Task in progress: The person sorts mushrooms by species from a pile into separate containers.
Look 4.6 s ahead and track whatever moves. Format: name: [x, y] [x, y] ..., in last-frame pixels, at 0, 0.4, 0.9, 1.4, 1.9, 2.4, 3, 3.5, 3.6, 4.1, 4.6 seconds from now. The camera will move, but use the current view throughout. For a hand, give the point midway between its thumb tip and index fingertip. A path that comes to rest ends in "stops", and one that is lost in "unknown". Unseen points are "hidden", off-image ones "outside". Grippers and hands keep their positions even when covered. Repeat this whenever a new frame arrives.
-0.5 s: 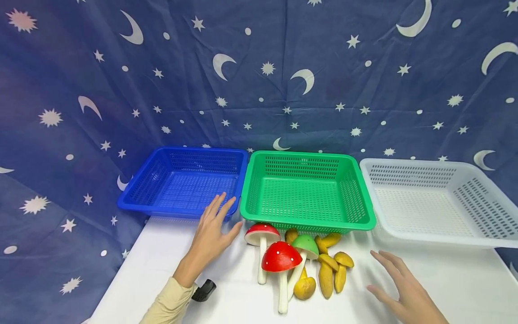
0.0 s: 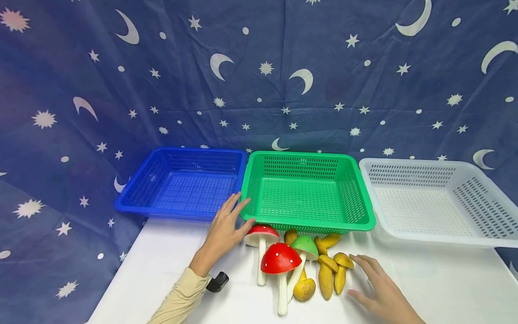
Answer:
small yellow toy mushroom: [342, 271] [342, 271] [340, 269] [340, 268] [350, 268] [367, 262] [384, 250] [396, 235] [398, 231] [403, 217] [402, 207]
right hand: [347, 273] [338, 271] [338, 269] [338, 262] [346, 262] [362, 257] [376, 246] [390, 230] [391, 227] [396, 212] [394, 202]

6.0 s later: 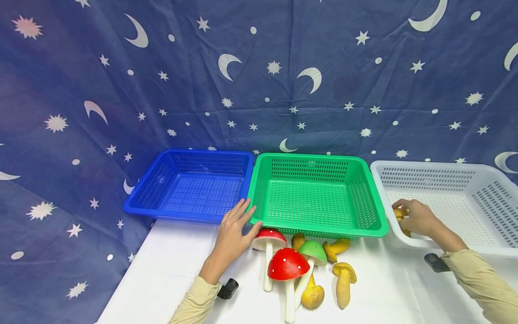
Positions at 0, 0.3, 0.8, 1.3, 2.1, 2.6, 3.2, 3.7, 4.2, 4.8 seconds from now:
right hand: [396, 218] [395, 218] [396, 215] [398, 216] [396, 228] [388, 241] [371, 256] [354, 262] [341, 269] [330, 273]

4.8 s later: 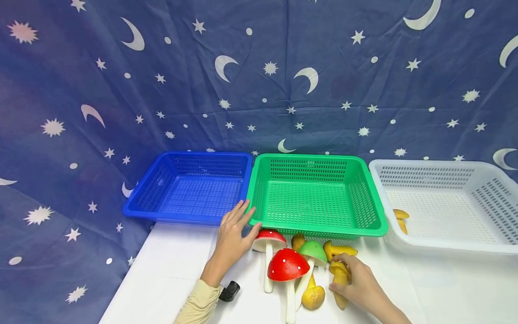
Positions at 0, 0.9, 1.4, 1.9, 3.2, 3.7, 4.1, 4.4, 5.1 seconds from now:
thick-stemmed yellow toy mushroom: [341, 282] [352, 279] [366, 267] [390, 255] [429, 227] [432, 220] stops
right hand: [330, 273] [343, 270] [356, 259] [380, 248] [417, 217] [422, 210] stops

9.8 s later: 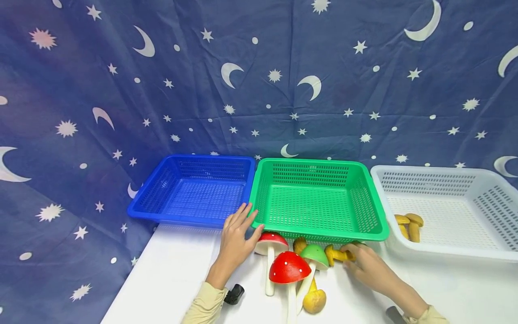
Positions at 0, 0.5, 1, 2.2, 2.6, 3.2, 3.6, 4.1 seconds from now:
curved yellow toy mushroom: [340, 256] [341, 257] [343, 260] [371, 259] [384, 248] [398, 233] [411, 221] [426, 216]
right hand: [341, 257] [340, 257] [343, 260] [371, 261] [385, 250] [398, 238] [413, 227] [427, 223]

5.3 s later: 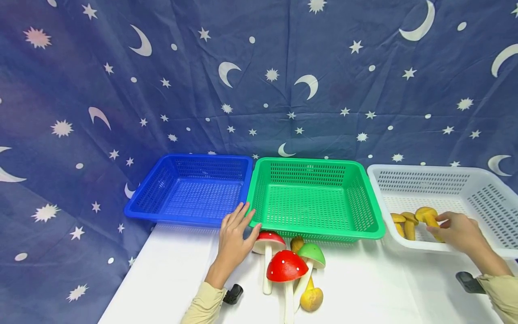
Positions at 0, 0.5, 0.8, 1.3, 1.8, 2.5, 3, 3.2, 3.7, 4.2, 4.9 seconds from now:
curved yellow toy mushroom: [430, 221] [435, 226] [440, 233] stops

